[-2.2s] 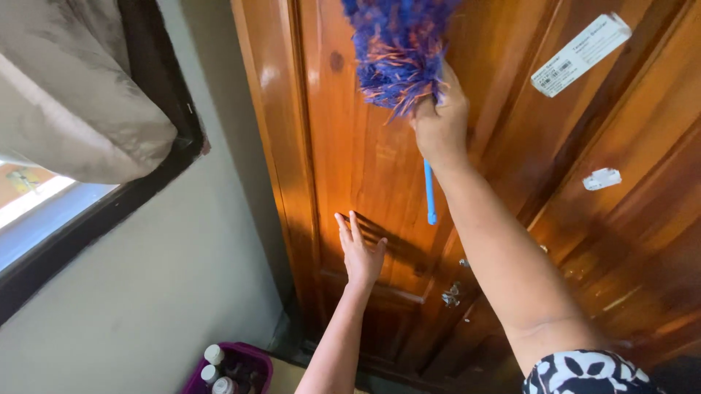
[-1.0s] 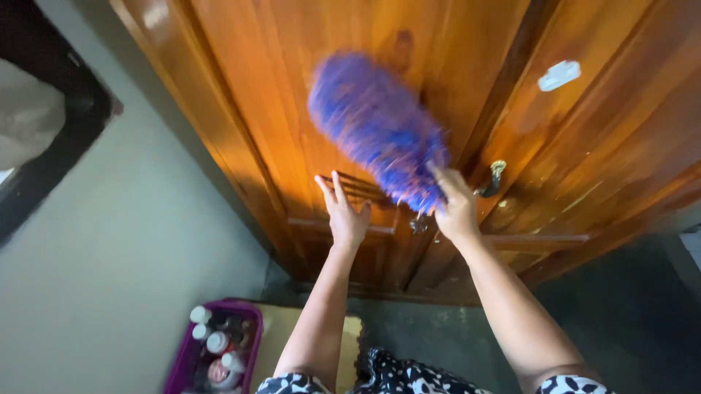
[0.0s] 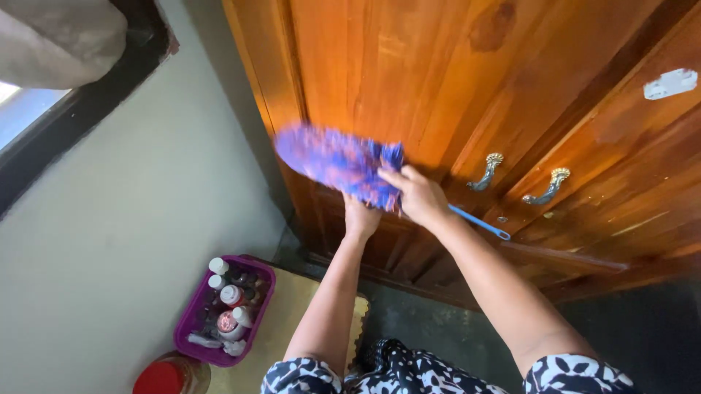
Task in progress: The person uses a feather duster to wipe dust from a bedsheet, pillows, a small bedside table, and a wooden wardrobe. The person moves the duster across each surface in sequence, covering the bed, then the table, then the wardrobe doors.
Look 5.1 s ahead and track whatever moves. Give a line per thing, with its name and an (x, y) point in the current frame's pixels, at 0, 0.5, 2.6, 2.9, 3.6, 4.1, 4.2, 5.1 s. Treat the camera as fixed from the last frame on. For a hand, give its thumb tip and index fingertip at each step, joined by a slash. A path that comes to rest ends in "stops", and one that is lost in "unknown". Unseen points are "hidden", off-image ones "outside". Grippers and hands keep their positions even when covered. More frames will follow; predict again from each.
purple and orange feather duster: (345, 166) (431, 129) hidden hidden outside outside outside outside
left hand: (383, 203)/(363, 177) (404, 195)/(388, 154) (533, 148)/(547, 94) (520, 151)/(530, 96) (476, 148)/(467, 102) (472, 160)/(464, 109) (469, 162)/(463, 109) (575, 176)/(585, 119)
right hand: (401, 186)/(380, 171) (467, 199)/(473, 179) unknown

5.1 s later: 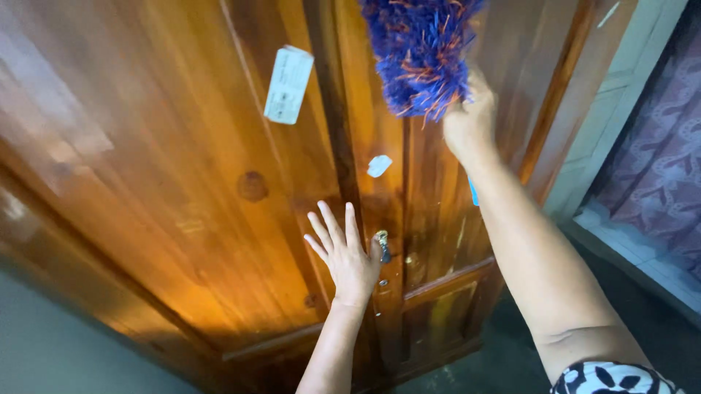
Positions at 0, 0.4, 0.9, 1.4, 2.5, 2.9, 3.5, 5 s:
purple and orange feather duster: (422, 49) (463, 30) (501, 15) (566, 10) (512, 48) (537, 103) (530, 145) (401, 171)
left hand: (376, 237)/(348, 204) (403, 223)/(379, 189) (402, 217)/(370, 191) (397, 211)/(367, 193) (398, 212)/(369, 198) (394, 219)/(370, 203) (393, 223)/(369, 205) (405, 267)/(380, 239)
right hand: (443, 80)/(442, 65) (474, 77)/(477, 54) (521, 54)/(527, 31) (573, 50)/(562, 48) (530, 103)/(547, 75) (522, 168)/(519, 158) (483, 205)/(480, 197) (459, 196)/(453, 178)

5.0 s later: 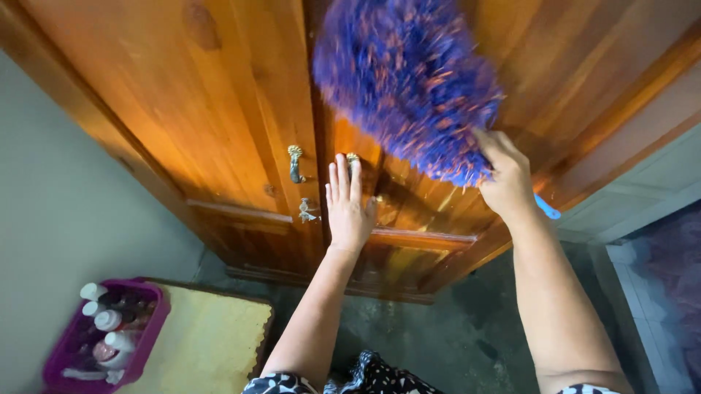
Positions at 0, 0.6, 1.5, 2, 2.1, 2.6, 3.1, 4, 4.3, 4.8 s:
purple and orange feather duster: (411, 93) (358, 127) (269, 201) (235, 194) (231, 193) (205, 199) (200, 203) (247, 234) (262, 238) (265, 236)
left hand: (372, 202)/(356, 162) (361, 235)/(349, 193) (288, 293)/(263, 265) (261, 309)/(234, 285) (259, 304)/(230, 280) (272, 225)/(238, 200) (263, 224)/(235, 212) (284, 204)/(260, 188) (286, 205)/(260, 189) (288, 228)/(263, 218)
right hand: (462, 154)/(466, 129) (418, 168)/(411, 144) (318, 223)/(305, 202) (288, 222)/(272, 204) (280, 225)/(264, 208) (254, 222)/(245, 211) (249, 225)/(241, 209) (286, 241)/(278, 230) (302, 246)/(297, 234) (325, 255)/(317, 242)

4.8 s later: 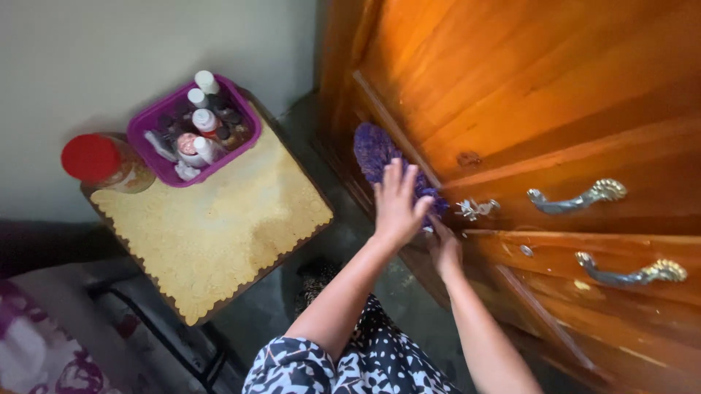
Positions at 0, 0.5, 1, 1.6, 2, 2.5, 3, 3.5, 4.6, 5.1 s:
purple and orange feather duster: (383, 162) (411, 186) (422, 179) (491, 275) (512, 285) (522, 306) (545, 320) (550, 326) (554, 322) (572, 324)
left hand: (430, 199)/(415, 166) (427, 231)/(436, 213) (430, 225)/(418, 201) (474, 230)/(476, 199) (477, 227)/(479, 199) (476, 230)/(474, 201) (479, 250)/(464, 216) (511, 276)/(493, 234) (521, 318)/(574, 294) (560, 346)/(639, 343)
right hand: (423, 231)/(426, 213) (450, 230)/(442, 211) (461, 242)/(456, 223) (511, 332)/(513, 316) (529, 351)/(535, 337) (547, 373)/(551, 358) outside/(579, 384) outside/(588, 383) (484, 311)/(492, 308) (509, 312)/(513, 314)

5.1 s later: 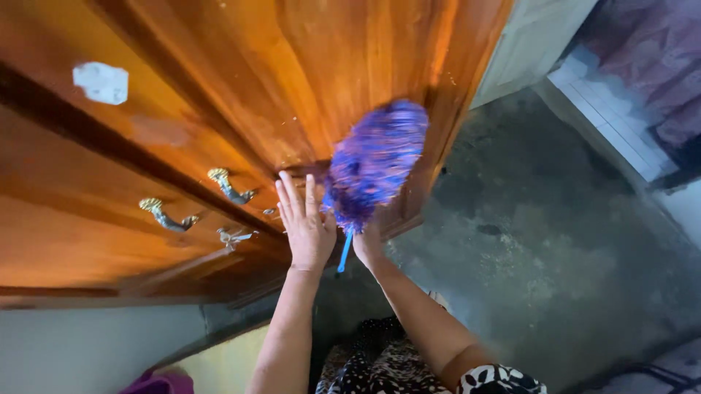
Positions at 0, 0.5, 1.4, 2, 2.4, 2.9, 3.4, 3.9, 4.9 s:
purple and orange feather duster: (372, 166) (402, 164) (399, 176) (422, 164) (435, 172) (453, 148) (416, 173) (395, 187) (410, 193)
left hand: (330, 214)/(309, 174) (361, 217)/(363, 177) (372, 210)/(369, 167) (376, 210)/(371, 170) (393, 200)/(384, 163) (424, 175)/(422, 136) (415, 180)/(417, 139) (351, 199)/(351, 166) (337, 198)/(338, 175)
right hand: (353, 214)/(357, 209) (372, 225)/(362, 218) (359, 230)/(359, 233) (383, 208)/(380, 211) (403, 207)/(397, 215) (455, 203)/(455, 217) (392, 221)/(386, 231) (369, 225)/(361, 230) (375, 214)/(365, 219)

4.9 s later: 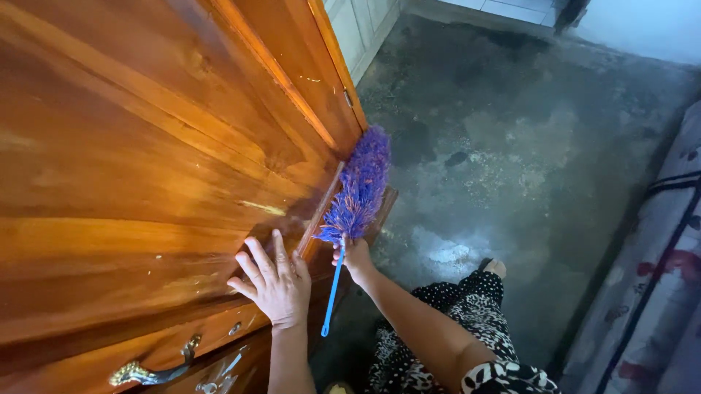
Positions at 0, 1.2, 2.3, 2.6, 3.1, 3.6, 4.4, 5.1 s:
purple and orange feather duster: (360, 188) (322, 182) (263, 163) (236, 139) (180, 77) (69, 47) outside outside
left hand: (292, 252)/(276, 232) (295, 269)/(277, 244) (294, 273)/(260, 262) (298, 267)/(261, 259) (304, 262)/(259, 256) (288, 298)/(236, 302) (275, 333)/(219, 340) (260, 360)/(207, 373)
right hand: (343, 230)/(338, 240) (329, 243)/(326, 237) (300, 199)/(301, 201) (295, 182)/(299, 187) (267, 166)/(281, 177) (231, 151)/(205, 123) (145, 227)/(120, 244) (54, 298)/(13, 308)

